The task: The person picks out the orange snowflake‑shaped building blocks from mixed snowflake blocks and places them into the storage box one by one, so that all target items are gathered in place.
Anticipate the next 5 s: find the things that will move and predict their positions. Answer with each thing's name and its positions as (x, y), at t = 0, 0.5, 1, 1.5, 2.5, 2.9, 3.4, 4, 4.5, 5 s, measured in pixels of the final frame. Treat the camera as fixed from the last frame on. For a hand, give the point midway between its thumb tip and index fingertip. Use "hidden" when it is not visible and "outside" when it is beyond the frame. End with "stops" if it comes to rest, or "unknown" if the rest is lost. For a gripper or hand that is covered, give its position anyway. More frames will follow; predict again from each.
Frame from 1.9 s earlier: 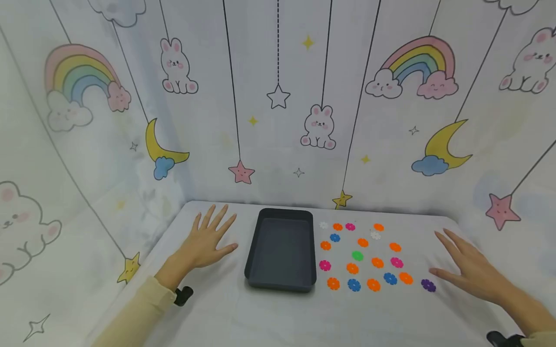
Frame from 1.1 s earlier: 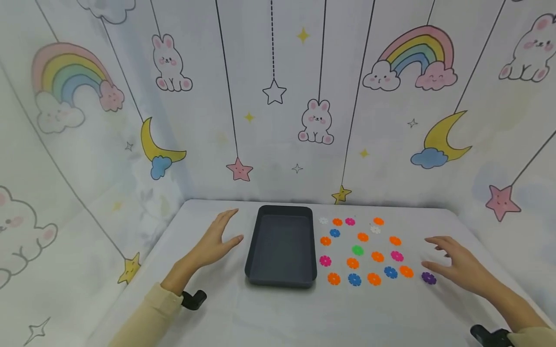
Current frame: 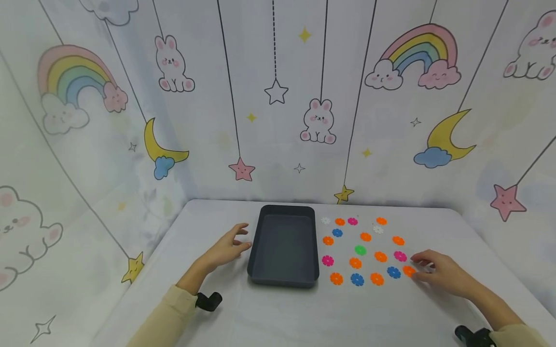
orange snowflake block: (409, 271) (409, 270) (410, 271) (407, 267) (361, 261) (347, 262) (334, 262) (318, 260) (303, 258) (287, 258)
right hand: (414, 271) (414, 272) (415, 271) (412, 268) (366, 260) (352, 261) (338, 261) (323, 260) (309, 257) (292, 257)

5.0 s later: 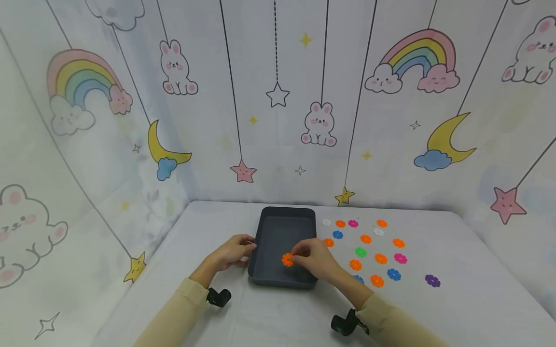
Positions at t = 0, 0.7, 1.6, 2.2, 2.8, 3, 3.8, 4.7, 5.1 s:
orange snowflake block: (288, 259) (272, 266) stops
right hand: (293, 258) (275, 264) (272, 266) (278, 266) (307, 260) (321, 257) (375, 240) (400, 238) (404, 241)

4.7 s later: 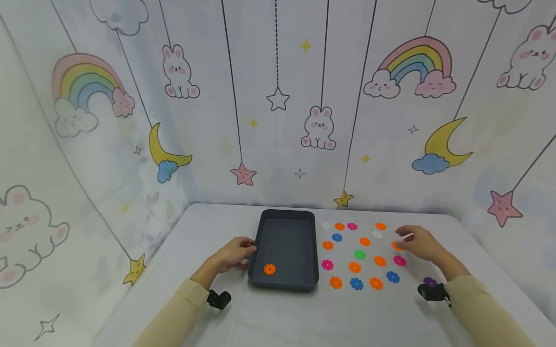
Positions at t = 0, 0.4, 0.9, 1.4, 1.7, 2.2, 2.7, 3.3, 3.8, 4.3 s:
orange snowflake block: (396, 245) (396, 245) (398, 244) (399, 244) (401, 246) (398, 242) (392, 243) (382, 247) (369, 250) (360, 253)
right hand: (399, 240) (402, 244) (403, 246) (407, 245) (409, 246) (406, 243) (399, 243) (387, 247) (374, 249) (364, 253)

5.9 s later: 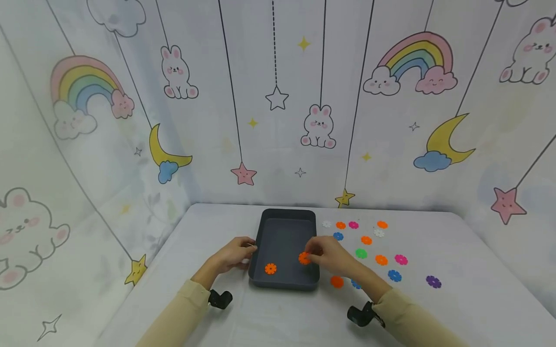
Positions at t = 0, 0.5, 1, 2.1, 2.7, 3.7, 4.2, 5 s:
orange snowflake block: (305, 258) (294, 264) stops
right hand: (308, 257) (296, 262) (294, 264) (321, 254) (350, 238) (380, 222) (387, 224) (388, 227)

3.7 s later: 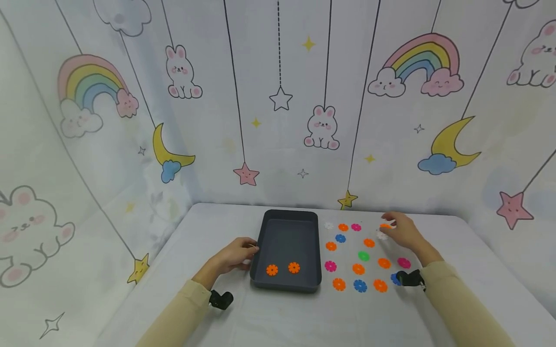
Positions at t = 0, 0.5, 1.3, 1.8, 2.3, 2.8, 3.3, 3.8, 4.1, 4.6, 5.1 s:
orange snowflake block: (385, 227) (385, 227) (385, 227) (386, 227) (383, 223) (366, 226) (345, 233) (319, 245) (309, 248) (303, 252) (304, 255)
right hand: (384, 225) (391, 226) (391, 230) (395, 229) (389, 224) (371, 225) (349, 233) (324, 244) (313, 247) (306, 251) (305, 255)

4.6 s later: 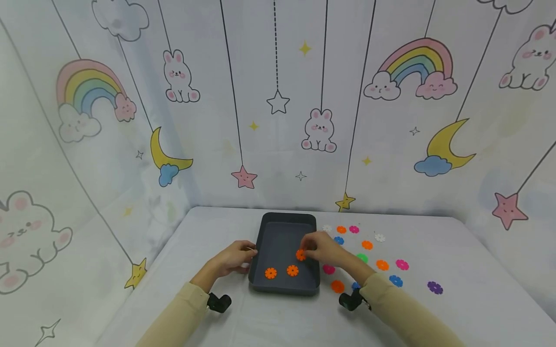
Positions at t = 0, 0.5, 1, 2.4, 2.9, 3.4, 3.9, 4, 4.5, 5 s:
orange snowflake block: (382, 265) (382, 265) (382, 265) (382, 265) (382, 265) (382, 265) (381, 263) (381, 263) (377, 261) (358, 254)
right hand: (304, 254) (303, 257) (304, 256) (375, 252) (386, 262) (387, 268) (386, 267) (386, 266) (382, 261) (363, 254)

